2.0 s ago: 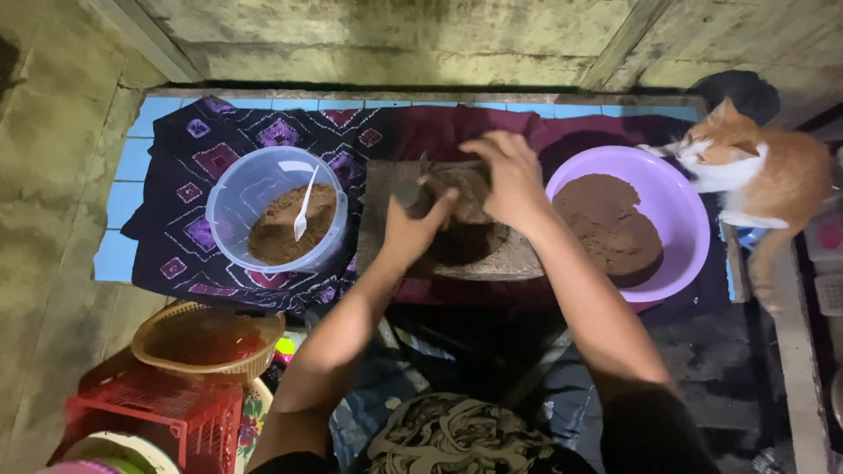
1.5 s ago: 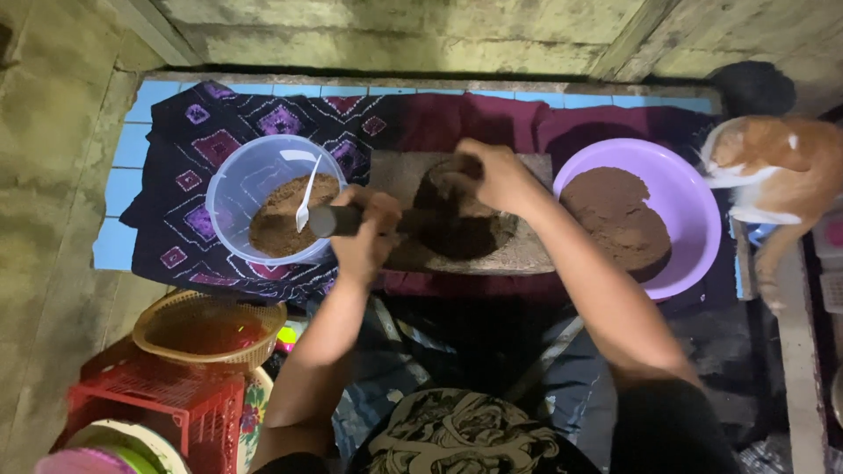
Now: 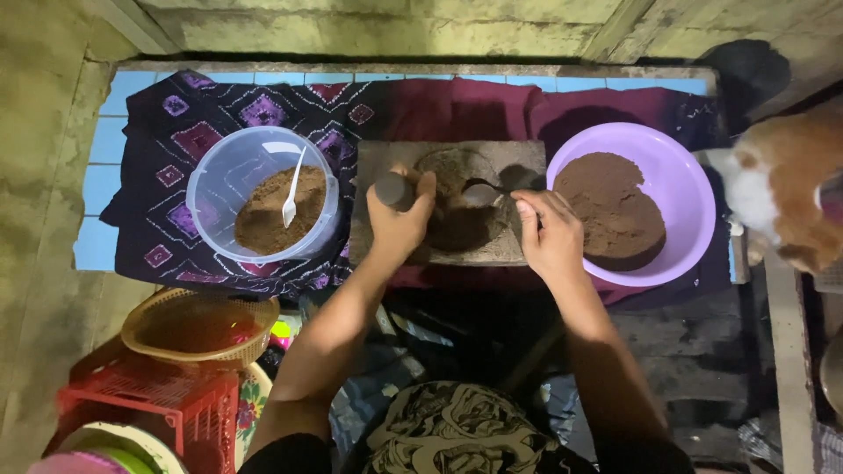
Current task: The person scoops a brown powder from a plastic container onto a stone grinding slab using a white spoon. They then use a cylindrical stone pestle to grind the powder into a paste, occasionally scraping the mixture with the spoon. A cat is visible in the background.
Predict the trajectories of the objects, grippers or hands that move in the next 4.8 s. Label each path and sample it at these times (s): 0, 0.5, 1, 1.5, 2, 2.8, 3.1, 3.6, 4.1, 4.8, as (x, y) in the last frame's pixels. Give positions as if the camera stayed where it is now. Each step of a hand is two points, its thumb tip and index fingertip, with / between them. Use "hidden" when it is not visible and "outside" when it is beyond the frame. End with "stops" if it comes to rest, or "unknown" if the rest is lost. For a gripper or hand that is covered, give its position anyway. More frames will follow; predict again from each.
dark cylindrical pestle: (411, 198) (405, 203) (388, 210) (387, 216) (400, 212) (397, 212) (395, 215) (404, 216) (400, 198) (415, 200)
left hand: (431, 184)/(418, 193) (420, 165)/(412, 197) (404, 180)/(392, 190) (411, 184)/(408, 208) (417, 182)/(411, 209) (414, 180)/(416, 205) (414, 187)/(407, 206) (424, 188)/(422, 209) (420, 161)/(413, 188) (433, 167)/(434, 188)

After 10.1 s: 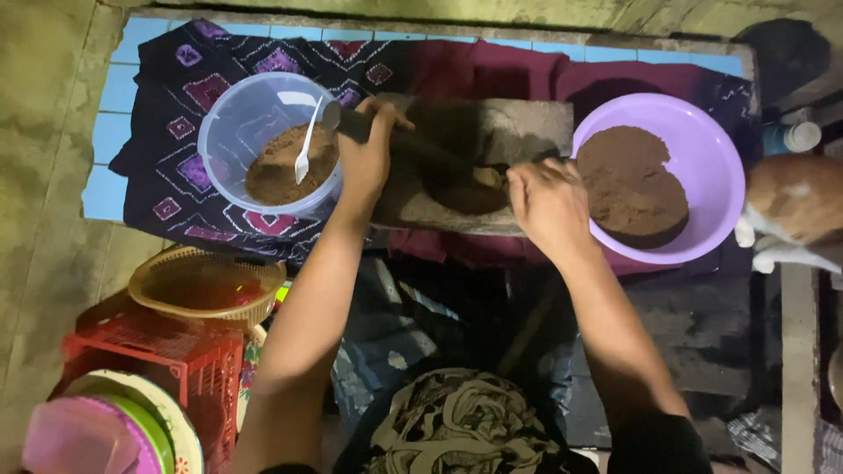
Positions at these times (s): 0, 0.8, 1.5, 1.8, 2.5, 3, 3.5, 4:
metal spoon: (508, 178) (501, 191) (505, 163) (500, 159) (489, 162) (497, 163) (496, 161) (499, 168)
left hand: (391, 101)/(401, 123) (394, 107)/(405, 126) (383, 105)/(390, 129) (389, 102)/(394, 118) (401, 115)/(409, 142) (405, 115)/(413, 141) (402, 109)/(405, 140) (402, 116)/(402, 141)
right hand: (511, 175)/(512, 181) (528, 196)/(514, 194) (521, 157)/(516, 166) (509, 159)/(508, 162) (500, 155)/(498, 160) (507, 152)/(506, 166) (520, 152)/(507, 156) (518, 175)/(507, 181)

